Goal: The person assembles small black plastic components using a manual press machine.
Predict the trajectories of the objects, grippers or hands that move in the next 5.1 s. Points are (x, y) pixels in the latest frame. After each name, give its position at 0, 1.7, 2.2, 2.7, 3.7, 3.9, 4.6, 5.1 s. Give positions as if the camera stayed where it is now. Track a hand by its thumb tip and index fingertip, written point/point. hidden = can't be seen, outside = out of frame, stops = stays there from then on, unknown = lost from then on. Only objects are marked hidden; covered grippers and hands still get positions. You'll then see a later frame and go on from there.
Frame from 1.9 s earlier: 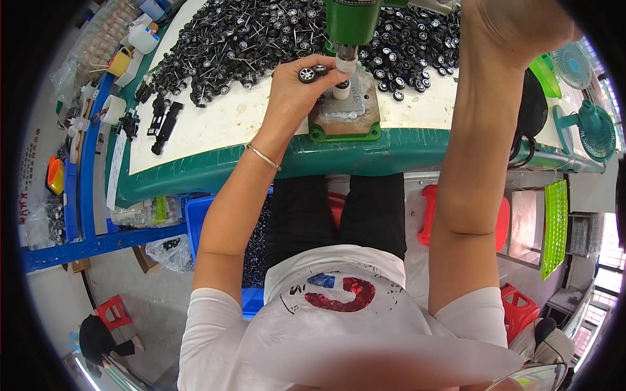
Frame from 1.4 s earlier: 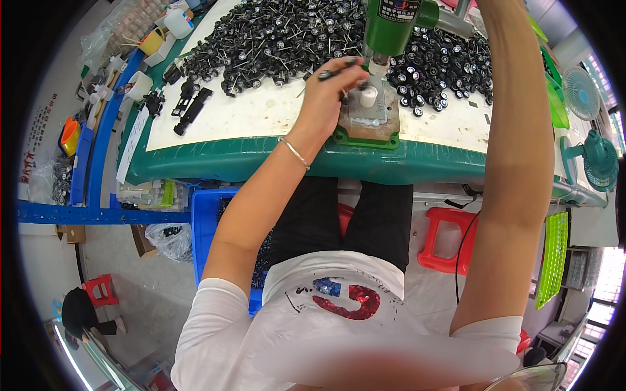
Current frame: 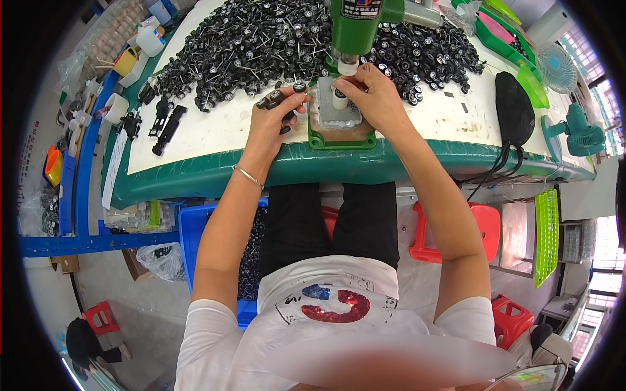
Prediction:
metal press lever: (426, 8) hidden outside stops
bunch of black wheeled axles: (276, 100) (310, 81) (317, 82) (260, 85) (275, 107) (274, 103) (288, 78) (310, 84)
black wheeled axles: hidden hidden hidden hidden hidden hidden (314, 74) (343, 88)
small black wheel: hidden hidden hidden hidden (388, 92) (387, 84) (343, 93) (342, 93)
left hand: (302, 95)/(304, 92) (347, 86)/(347, 81) (348, 84)/(347, 71) (284, 83)/(283, 85) (295, 109)/(295, 96) (294, 105)/(294, 96) (317, 81)/(320, 72) (341, 86)/(341, 82)

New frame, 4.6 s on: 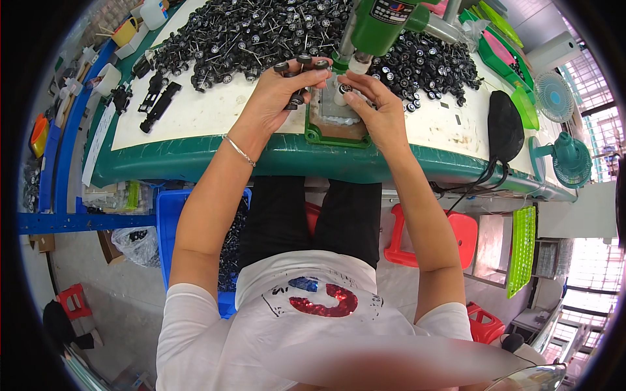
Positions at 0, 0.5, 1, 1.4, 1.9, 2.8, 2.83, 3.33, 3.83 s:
bunch of black wheeled axles: (293, 66) (314, 76) (276, 113) (224, 134) (213, 158) hidden hidden hidden hidden
black wheeled axles: (322, 66) (349, 84) (310, 199) (310, 199) (312, 183) (313, 143) (313, 140) (286, 102) (325, 72)
left hand: (323, 74)/(326, 65) (346, 82)/(346, 78) (294, 104)/(296, 95) (251, 115)/(252, 107) (238, 147)/(240, 138) (316, 150)/(317, 128) (314, 146)/(315, 124) (295, 109)/(296, 95) (326, 84)/(328, 75)
right hand: (345, 98)/(350, 73) (350, 90)/(357, 74) (313, 148)/(306, 139) (335, 199)/(329, 190) (311, 206)/(311, 202) (319, 149)/(321, 115) (320, 147)/(322, 113) (347, 93)/(344, 86) (398, 77)/(395, 62)

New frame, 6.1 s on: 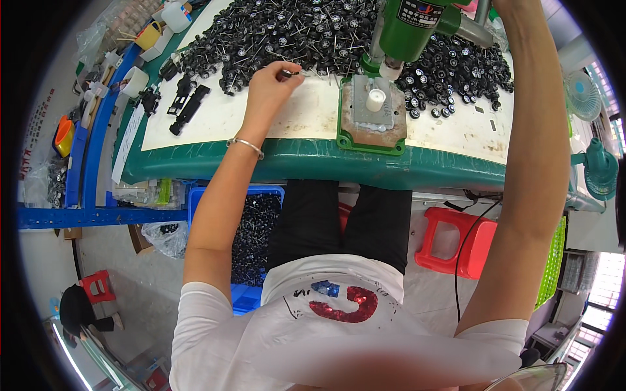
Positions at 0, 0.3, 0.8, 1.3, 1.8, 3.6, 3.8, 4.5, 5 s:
metal press lever: (482, 12) (496, 28) (483, 20) (483, 20) (483, 20) (493, 19) outside (483, 13) (483, 13)
black wheeled axles: (285, 74) (295, 78) (294, 80) (271, 91) (320, 82) (369, 83) (352, 75) (275, 70) (276, 57)
small black wheel: hidden hidden (417, 109) (385, 92) (377, 93) (381, 97) hidden hidden hidden
left hand: (296, 76)/(298, 71) (298, 80)/(298, 79) (303, 84)/(294, 78) (282, 92)/(278, 85) (342, 86)/(341, 80) (393, 86)/(393, 70) (380, 76)/(381, 64) (299, 73)/(292, 70) (307, 54)/(295, 60)

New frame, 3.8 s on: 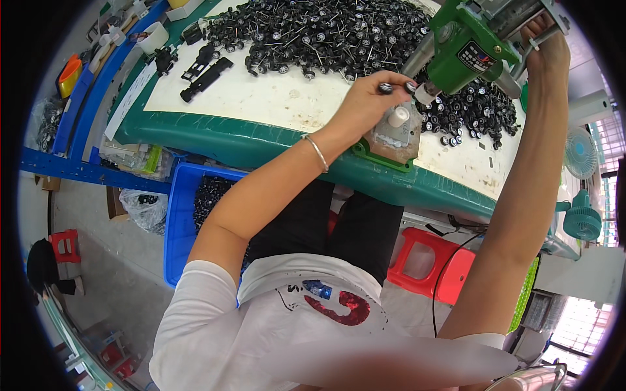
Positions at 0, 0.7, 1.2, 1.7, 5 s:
metal press lever: (523, 59) (529, 77) (529, 77) (529, 77) (535, 90)
black wheeled axles: (387, 88) (310, 61) (317, 49) (321, 86) (402, 93)
small black wheel: hidden hidden (449, 140) (418, 113) (407, 114)
left hand: (413, 97)/(417, 86) (333, 71)/(325, 66) (348, 56)/(334, 58) (340, 63)/(344, 65) (419, 112)/(419, 95)
right hand: (551, 18)/(541, 15) (476, 123)/(471, 120) (440, 136)/(447, 131) (416, 122)/(419, 106) unknown

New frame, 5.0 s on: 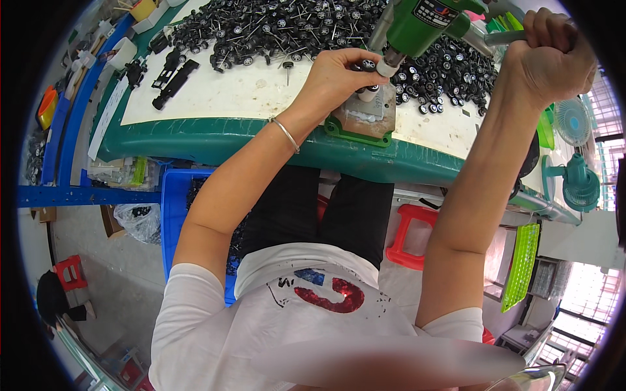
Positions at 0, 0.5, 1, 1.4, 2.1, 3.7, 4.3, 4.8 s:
metal press lever: (505, 38) (494, 32) (486, 28) (480, 35) (480, 35) (479, 25) (496, 38) (492, 19)
black wheeled axles: (364, 65) (357, 67) (280, 82) (312, 81) hidden hidden hidden hidden
small black wheel: hidden hidden hidden hidden (422, 104) (372, 85) stops
metal axle with black wheel: hidden hidden (323, 92) (323, 92) (323, 92) (378, 70) (376, 76) (368, 58)
left hand: (385, 82)/(383, 65) (382, 79)/(379, 73) (292, 59)/(293, 61) (313, 86)/(312, 81) (246, 133)/(250, 114) (383, 76)/(386, 71) (382, 80)/(383, 76) (372, 69)/(372, 59)

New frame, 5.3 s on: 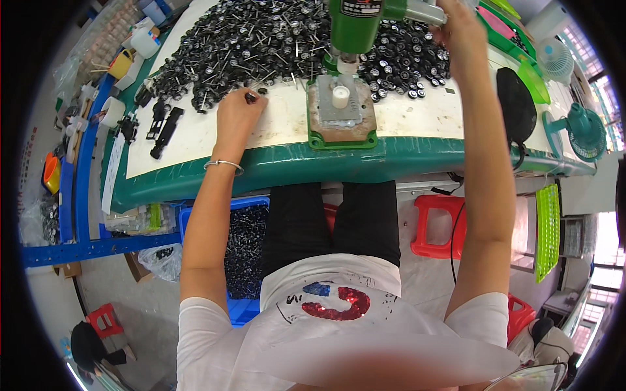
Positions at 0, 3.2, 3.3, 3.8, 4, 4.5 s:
metal press lever: (433, 7) (454, 4) (454, 3) outside outside (432, 2)
metal axle with black wheel: (250, 97) (336, 81) (333, 79) (307, 67) (261, 73) (267, 70)
metal axle with black wheel: (262, 92) (351, 82) (348, 82) hidden hidden hidden
left hand: (264, 100)/(255, 101) (355, 85)/(353, 73) (355, 83)/(353, 75) (322, 65)/(326, 67) (282, 69)/(278, 71) (278, 72)/(271, 66)

